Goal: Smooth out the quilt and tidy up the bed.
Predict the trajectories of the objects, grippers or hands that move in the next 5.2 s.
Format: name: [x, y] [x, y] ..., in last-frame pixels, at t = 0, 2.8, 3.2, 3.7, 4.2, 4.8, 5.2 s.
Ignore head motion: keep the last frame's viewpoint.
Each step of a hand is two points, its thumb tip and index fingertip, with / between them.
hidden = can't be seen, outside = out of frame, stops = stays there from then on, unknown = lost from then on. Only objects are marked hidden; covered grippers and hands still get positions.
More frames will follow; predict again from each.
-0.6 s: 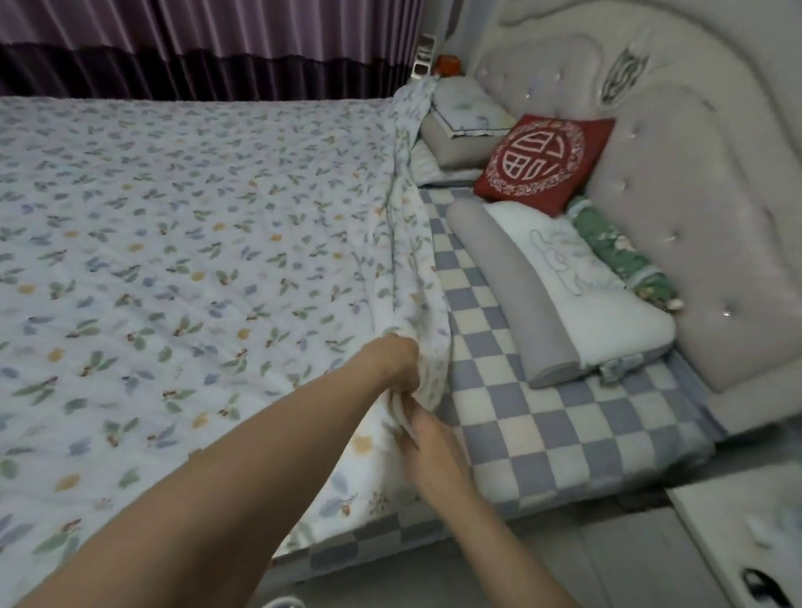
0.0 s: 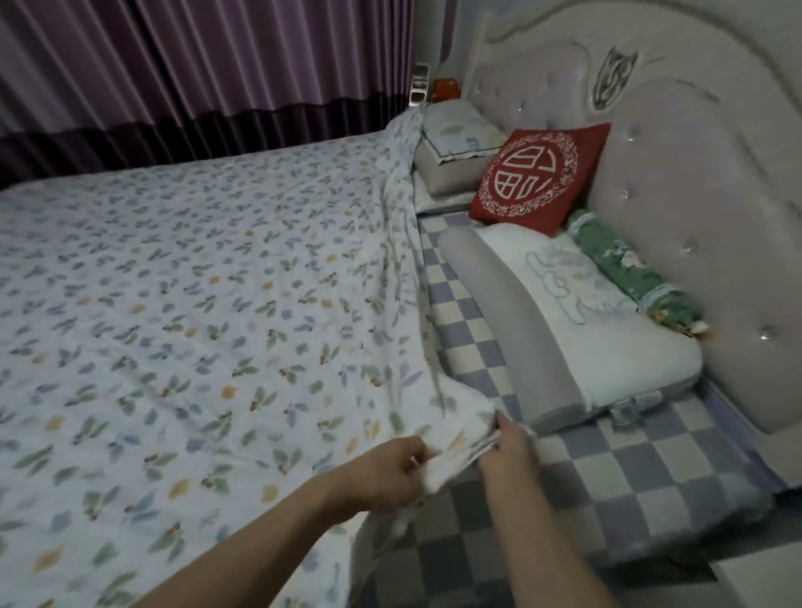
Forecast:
white leaf-patterned quilt: [188, 313] [389, 369] [262, 363] [133, 429] [106, 405] [23, 387] outside
left hand: [419, 475]/[437, 470] [490, 592]/[494, 565] outside/[373, 598] outside outside outside outside
right hand: [483, 406]/[459, 399] [727, 474]/[723, 470] [528, 472]/[519, 473] outside outside outside outside

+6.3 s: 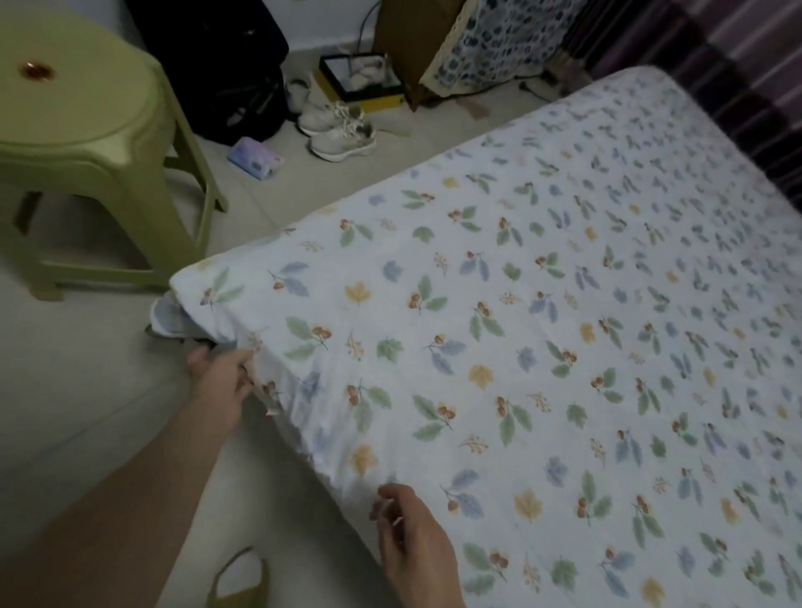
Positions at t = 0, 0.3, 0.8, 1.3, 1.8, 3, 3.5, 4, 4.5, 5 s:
white leaf-patterned quilt: [614, 326] [572, 308] [633, 365] [633, 365] [633, 365] [633, 365] outside outside outside outside
left hand: [251, 357]/[234, 343] [180, 297]/[195, 271] [248, 298]/[254, 263] outside outside outside outside outside outside outside
right hand: [375, 525]/[362, 485] [353, 480]/[340, 441] [464, 461]/[456, 435] outside unknown

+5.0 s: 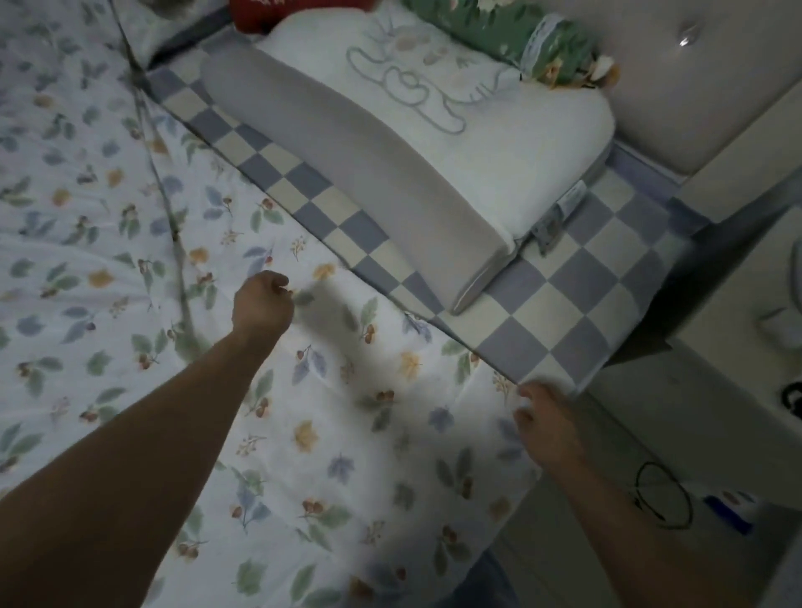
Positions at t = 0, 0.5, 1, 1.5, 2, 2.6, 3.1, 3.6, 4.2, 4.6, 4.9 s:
white leaf-patterned quilt: [150, 301] [250, 266] [208, 306] [145, 328] [147, 346] [133, 359] [92, 223] stops
left hand: [275, 293]/[284, 280] [342, 232]/[354, 240] [313, 294]/[288, 266] [213, 380]/[206, 370] [214, 378]/[216, 363] [203, 389]/[180, 358] outside unknown
right hand: [518, 404]/[515, 397] [526, 394]/[530, 404] [536, 395]/[551, 405] [552, 424]/[555, 426] [497, 483]/[495, 482] [457, 575]/[460, 578] outside outside unknown

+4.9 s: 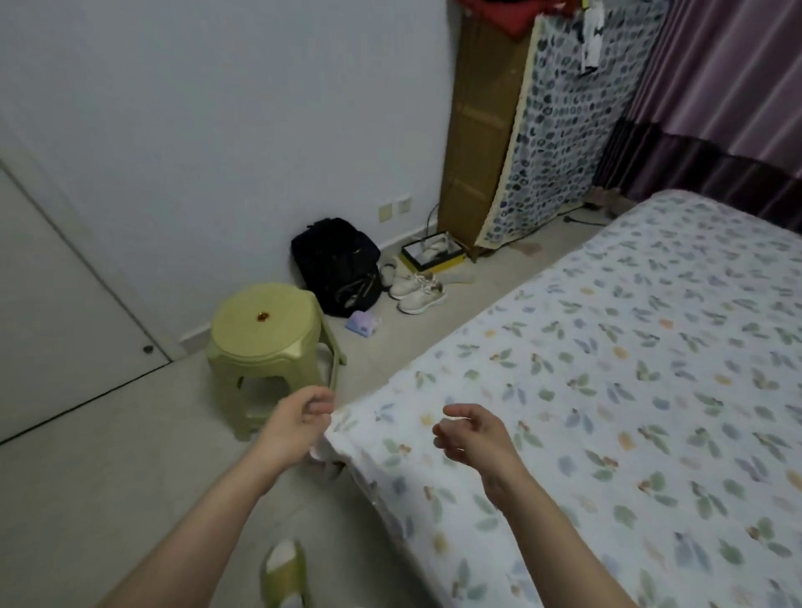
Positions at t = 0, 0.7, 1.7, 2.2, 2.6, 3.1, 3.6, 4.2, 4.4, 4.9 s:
left hand: [327, 416]/[333, 395] [247, 252]/[260, 242] [374, 177]/[385, 174] [483, 142]/[493, 141] [546, 118]/[555, 113] [633, 110]/[640, 103] [683, 101]/[691, 93] [742, 82]/[752, 74] [766, 88]/[777, 82] outside
right hand: [442, 424]/[442, 412] [296, 275]/[300, 268] [396, 187]/[404, 190] [506, 156]/[510, 152] [556, 131]/[559, 129] [642, 127]/[646, 127] [700, 109]/[704, 110] [751, 97]/[756, 97] [770, 107]/[775, 106] outside

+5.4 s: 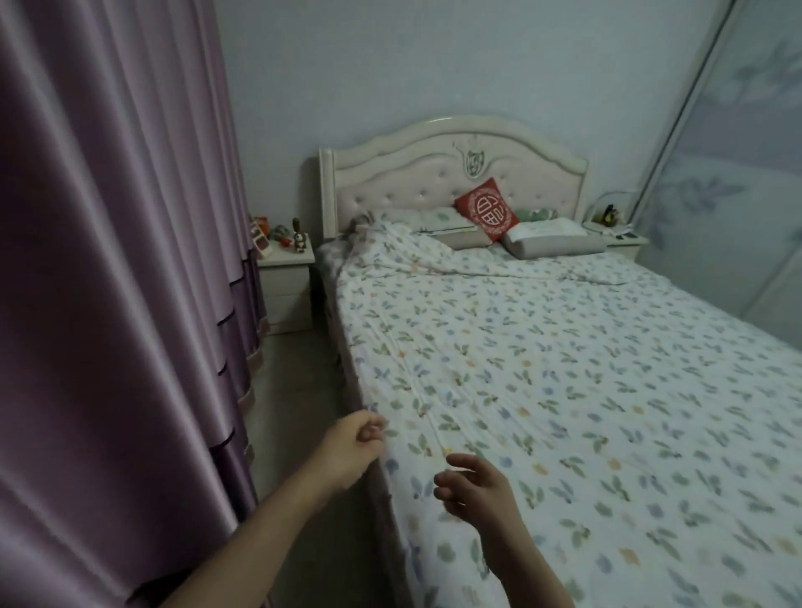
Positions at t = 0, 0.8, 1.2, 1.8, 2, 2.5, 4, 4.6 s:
white leaf-patterned quilt: [589, 376] [589, 376] [589, 376] [431, 222] [427, 231] [441, 244] [430, 263] [457, 300]
left hand: [377, 441]/[387, 422] [343, 253]/[348, 249] [351, 213]/[353, 213] [357, 214]/[361, 217] [361, 224]/[358, 223] [373, 229]/[366, 237] [327, 277]/[323, 280] [350, 320]/[347, 326]
right hand: [439, 474]/[443, 461] [378, 272]/[381, 269] [382, 237]/[385, 235] [367, 215]/[370, 214] [366, 223]/[369, 222] [371, 235]/[374, 234] [339, 322]/[340, 316] [356, 360]/[357, 366]

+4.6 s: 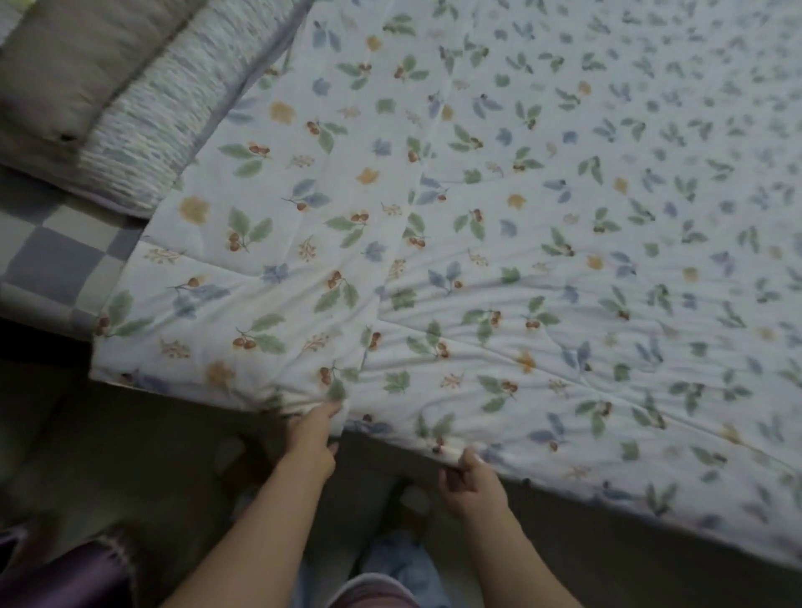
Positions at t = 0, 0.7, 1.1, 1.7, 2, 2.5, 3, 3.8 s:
white leaf-patterned quilt: [551, 176] [656, 213] [705, 210] [798, 193] outside outside outside outside
left hand: [341, 401]/[319, 402] [466, 397]/[453, 365] [602, 423]/[608, 404] [716, 421]/[721, 411] [785, 450]/[779, 437] outside outside outside
right hand: [456, 451]/[459, 451] [625, 499]/[611, 497] [692, 535]/[666, 523] [755, 539]/[726, 541] [733, 562]/[713, 560] outside outside outside

